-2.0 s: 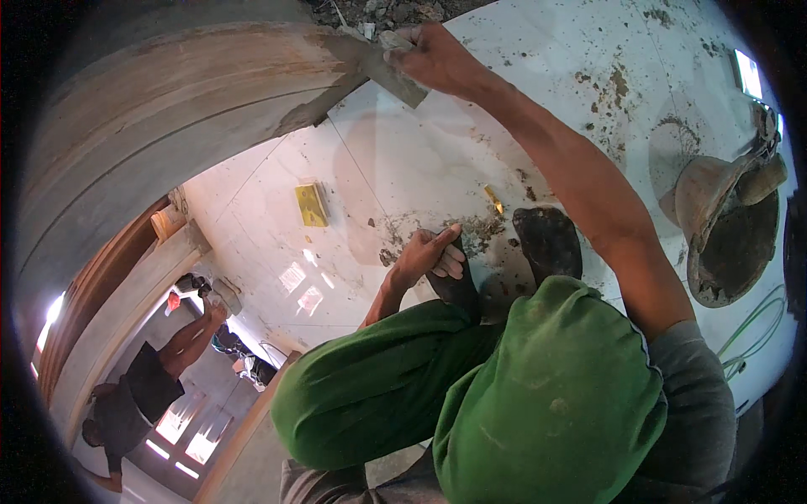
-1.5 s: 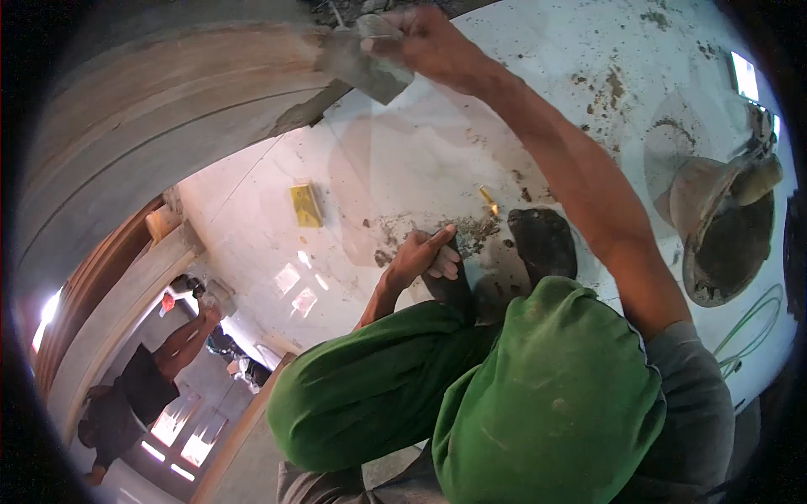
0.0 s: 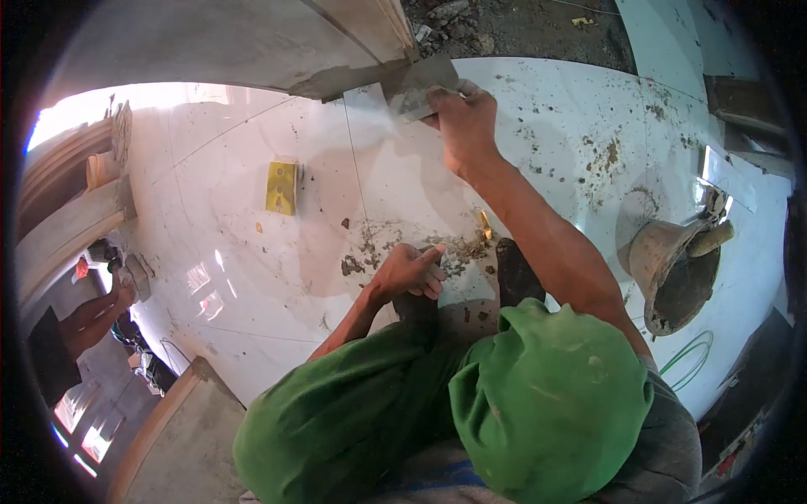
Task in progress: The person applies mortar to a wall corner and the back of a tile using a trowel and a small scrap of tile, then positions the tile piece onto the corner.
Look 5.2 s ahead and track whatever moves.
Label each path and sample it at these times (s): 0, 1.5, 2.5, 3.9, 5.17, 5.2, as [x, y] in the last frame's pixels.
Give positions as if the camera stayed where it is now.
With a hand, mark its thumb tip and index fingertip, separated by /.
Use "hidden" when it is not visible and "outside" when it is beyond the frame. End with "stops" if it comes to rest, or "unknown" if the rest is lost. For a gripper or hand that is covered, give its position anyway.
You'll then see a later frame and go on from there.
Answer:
gray rectangular mortar scraper: [420, 87] [579, 75] [457, 84] [458, 90] [442, 83] [442, 83]
right hand: [434, 92]/[425, 86] [593, 89]/[579, 68] [463, 61]/[455, 70] [469, 66]/[464, 70] [449, 64]/[441, 57] [448, 62]/[437, 56]

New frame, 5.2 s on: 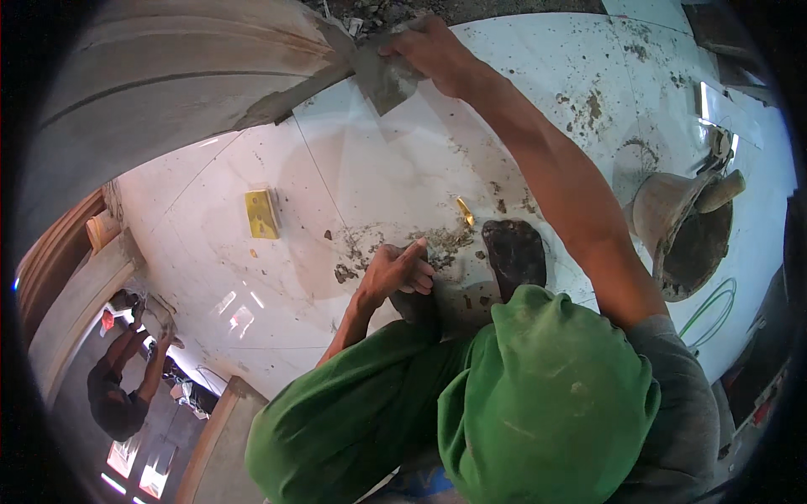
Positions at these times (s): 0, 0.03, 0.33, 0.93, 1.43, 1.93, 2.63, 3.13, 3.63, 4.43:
gray rectangular mortar scraper: [385, 74] [385, 74] [385, 72] [378, 69] [477, 80] [542, 24] [413, 191] [401, 184] [371, 182] [391, 170]
left hand: [425, 240]/[426, 273] [425, 240]/[426, 273] [422, 241]/[425, 274] [423, 241]/[426, 272] [426, 240]/[425, 273] [426, 237]/[429, 270] [421, 241]/[439, 240] [390, 203]/[407, 202] [357, 198]/[372, 190] [376, 176]/[389, 168]
right hand: [385, 53]/[378, 47] [384, 51]/[374, 46] [384, 50]/[379, 36] [371, 28]/[368, 25] [486, 59]/[476, 60] [553, 36]/[539, 23] [433, 176]/[436, 180] [418, 201]/[418, 201] [402, 200]/[407, 216] [429, 178]/[428, 190]

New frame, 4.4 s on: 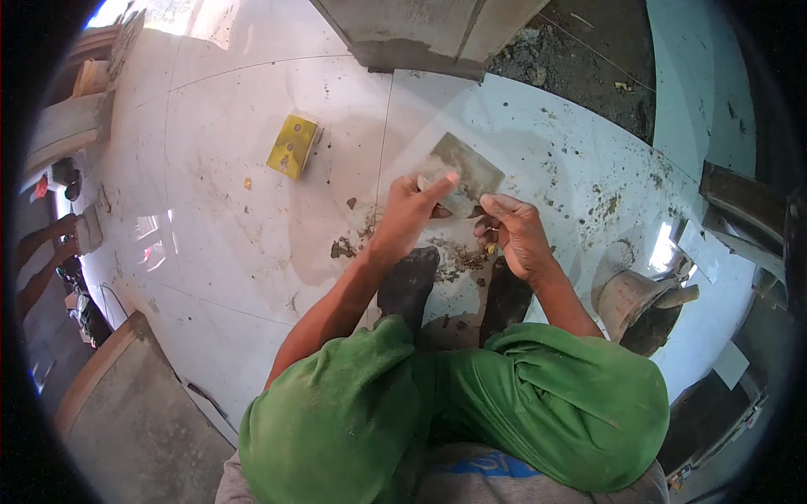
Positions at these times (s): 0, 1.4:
left hand: [448, 172]/[452, 171] [422, 151]/[422, 163]
right hand: [491, 197]/[478, 207] [497, 180]/[488, 188]

